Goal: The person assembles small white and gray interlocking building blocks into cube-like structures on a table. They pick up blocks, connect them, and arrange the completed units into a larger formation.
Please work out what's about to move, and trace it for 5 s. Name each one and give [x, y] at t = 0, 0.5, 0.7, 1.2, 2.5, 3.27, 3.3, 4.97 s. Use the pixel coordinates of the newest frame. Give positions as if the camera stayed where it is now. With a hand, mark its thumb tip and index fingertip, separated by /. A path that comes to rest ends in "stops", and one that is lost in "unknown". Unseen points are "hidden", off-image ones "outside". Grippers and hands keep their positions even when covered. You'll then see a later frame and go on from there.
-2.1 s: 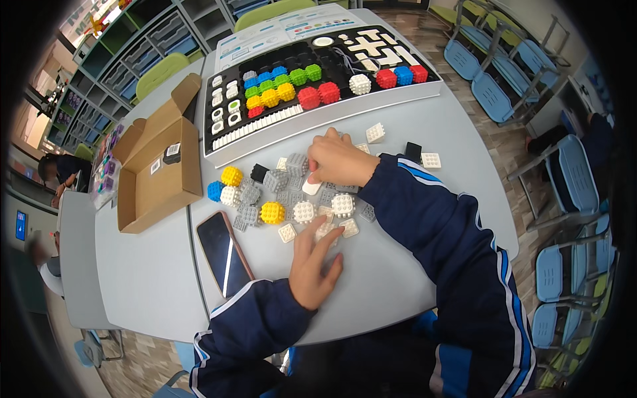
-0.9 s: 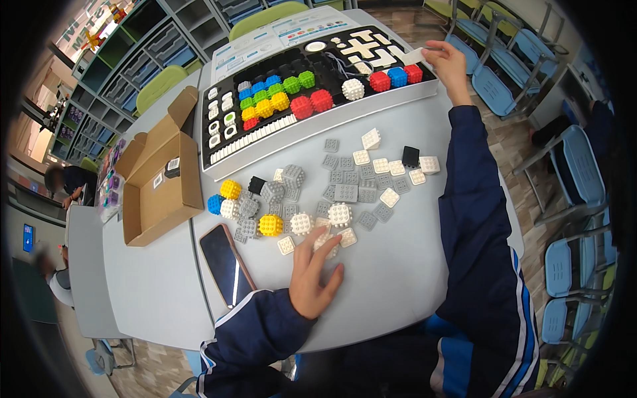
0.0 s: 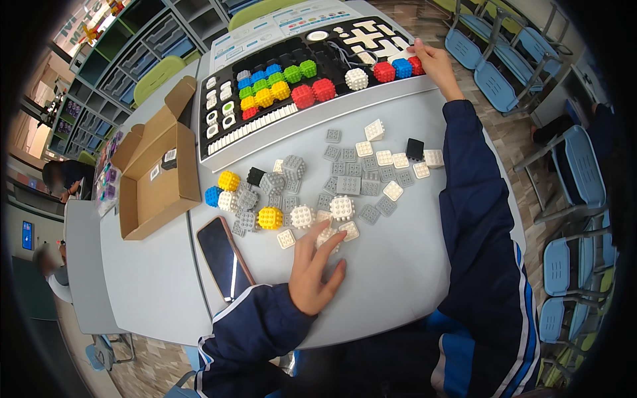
white studded cube 3: [327, 238] [327, 238] [327, 238] [330, 247] hidden hidden hidden [313, 153]
pile of gray and white block pieces: [362, 172] [362, 172] [362, 172] [362, 172] [351, 171] [345, 143] [344, 144] [355, 138]
left hand: [340, 266]/[342, 235] [339, 267]/[342, 235] [340, 265]/[343, 237] [336, 260]/[334, 236] [349, 215]/[336, 179] [340, 163]/[335, 147] [339, 161]/[335, 146] [207, 363]/[192, 356]
right hand: [411, 40]/[408, 50] [404, 40]/[402, 56] [406, 38]/[407, 43] [415, 32]/[410, 27] [358, 225]/[357, 167] [353, 172]/[349, 132] [352, 171]/[347, 133] [335, 265]/[319, 268]

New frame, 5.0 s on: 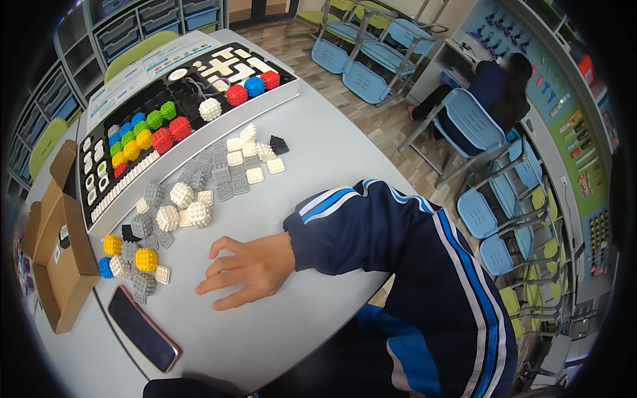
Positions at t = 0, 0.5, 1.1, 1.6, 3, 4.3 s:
white studded cube 1: [198, 214] [198, 214] [198, 214] [186, 215] [211, 269] [228, 263]
left hand: outside [151, 397]/[126, 386] unknown
right hand: [236, 298]/[220, 306] [232, 303]/[222, 306] [237, 296]/[225, 302] [213, 234]/[196, 218] [242, 264]/[222, 251] [255, 269]/[224, 255]

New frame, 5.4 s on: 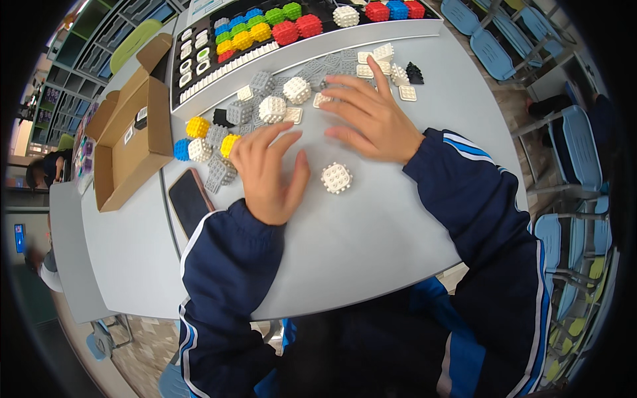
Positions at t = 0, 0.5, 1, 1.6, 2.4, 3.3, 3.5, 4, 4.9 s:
white studded cube 2: [272, 109] [274, 107] [281, 119] [368, 234] [357, 219] [324, 235] stops
white studded cube 3: [297, 91] [292, 91] [292, 95] [357, 138] [353, 138] [318, 153] stops
white studded cube 4: [199, 150] [199, 150] [199, 150] [199, 150] [199, 150] [197, 153] [190, 151] [209, 170] [368, 187]
left hand: [295, 158]/[295, 133] [284, 126]/[265, 91] [286, 131]/[267, 106] [368, 252]/[373, 220] [370, 249]/[357, 204] [199, 163]/[187, 148] [191, 160]/[179, 148] [219, 182]/[181, 167] [309, 236]/[284, 222]
right hand: [333, 134]/[322, 110] [304, 100]/[280, 78] [299, 113]/[291, 94] [365, 153]/[362, 133] [361, 155]/[350, 127] [354, 237]/[319, 194] [349, 238]/[312, 198] [340, 253]/[305, 208] [382, 199]/[365, 190]

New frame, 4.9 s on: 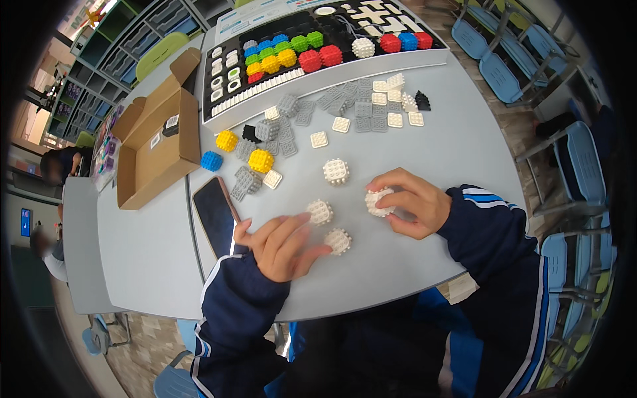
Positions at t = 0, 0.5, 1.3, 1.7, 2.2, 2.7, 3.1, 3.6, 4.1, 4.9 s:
white studded cube 1: [318, 212] [323, 212] [312, 208] [313, 207] [314, 207] [315, 209] [315, 209] [325, 198] stops
white studded cube 3: [335, 171] [335, 171] [334, 171] [339, 168] [346, 167] [348, 169] [346, 168] [356, 185] stops
white studded cube 4: [379, 201] [376, 204] [373, 206] [373, 206] [373, 206] [376, 206] [375, 217] stops
left hand: [325, 245]/[305, 228] [321, 232]/[324, 214] [336, 247]/[342, 220] [338, 247]/[345, 222] [341, 249]/[346, 219] [313, 240]/[316, 219] [321, 230]/[322, 208] [325, 234]/[329, 200] [322, 228]/[329, 196] [344, 259]/[334, 230]
right hand: [391, 213]/[376, 204] [390, 214]/[368, 206] [367, 226]/[339, 192] [364, 215]/[338, 186] [365, 225]/[338, 192] [374, 209]/[354, 178] [370, 203]/[352, 175] [372, 213]/[356, 193] [370, 209]/[356, 189] [381, 232]/[370, 208]

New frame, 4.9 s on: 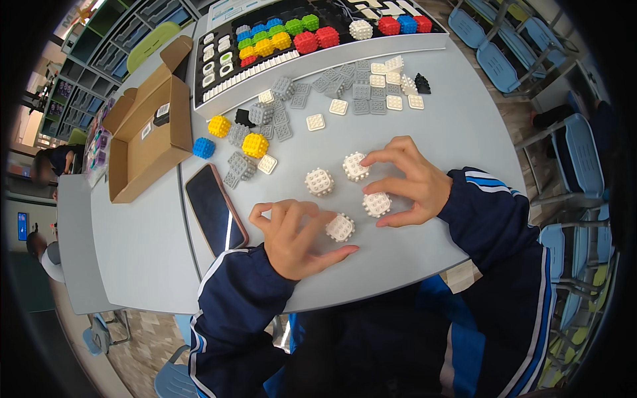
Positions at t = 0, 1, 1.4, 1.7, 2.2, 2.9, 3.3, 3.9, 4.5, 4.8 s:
white square plate 1: [267, 164] [267, 164] [267, 164] [267, 165] [270, 166] [310, 178] [318, 181] [322, 179] stops
white square plate 2: [416, 101] [416, 101] [414, 112] [414, 112] [383, 141] [353, 163] stops
left hand: [343, 247]/[333, 216] [321, 229]/[324, 205] [277, 184]/[263, 167] [275, 180]/[258, 163] [271, 178]/[257, 169] [299, 196]/[292, 178] [307, 198]/[300, 180] [312, 197]/[304, 179] [311, 206]/[317, 184] [309, 199]/[316, 180]
right hand: [382, 218]/[371, 192] [422, 109]/[419, 98] [418, 121]/[420, 114] [415, 120]/[416, 108] [392, 155]/[390, 143] [362, 174]/[356, 165] [362, 174]/[354, 162] [363, 168]/[353, 157] [368, 176]/[360, 174] [365, 171]/[360, 168]

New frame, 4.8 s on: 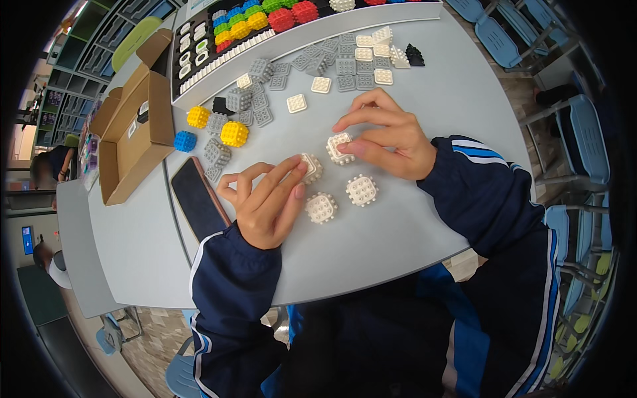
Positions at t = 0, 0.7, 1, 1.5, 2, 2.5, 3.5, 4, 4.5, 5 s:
white studded cube 1: [310, 168] [309, 167] [310, 165] [302, 147] [302, 141] [298, 145] [299, 156] [302, 147] [296, 148] [286, 151]
white square plate 1: [305, 164] [301, 152] [299, 146] [297, 138] [291, 130] [284, 134] [295, 141] [296, 135] hidden hidden
white square plate 2: [339, 144] [335, 144] [333, 143] [330, 143] [330, 133] [331, 130] [330, 130] hidden hidden hidden
left hand: [294, 187]/[299, 166] [298, 185]/[300, 173] [300, 181]/[302, 172] [296, 163]/[293, 138] [312, 167]/[288, 126] [305, 158]/[284, 126] [300, 165]/[294, 133] [299, 161]/[298, 127] [309, 159]/[292, 126] [284, 158]/[283, 127]
right hand: [352, 154]/[347, 151] [349, 152]/[344, 151] [350, 150]/[337, 145] [344, 159]/[328, 138] [339, 170]/[323, 127] [340, 170]/[321, 123] [346, 162]/[322, 127] stops

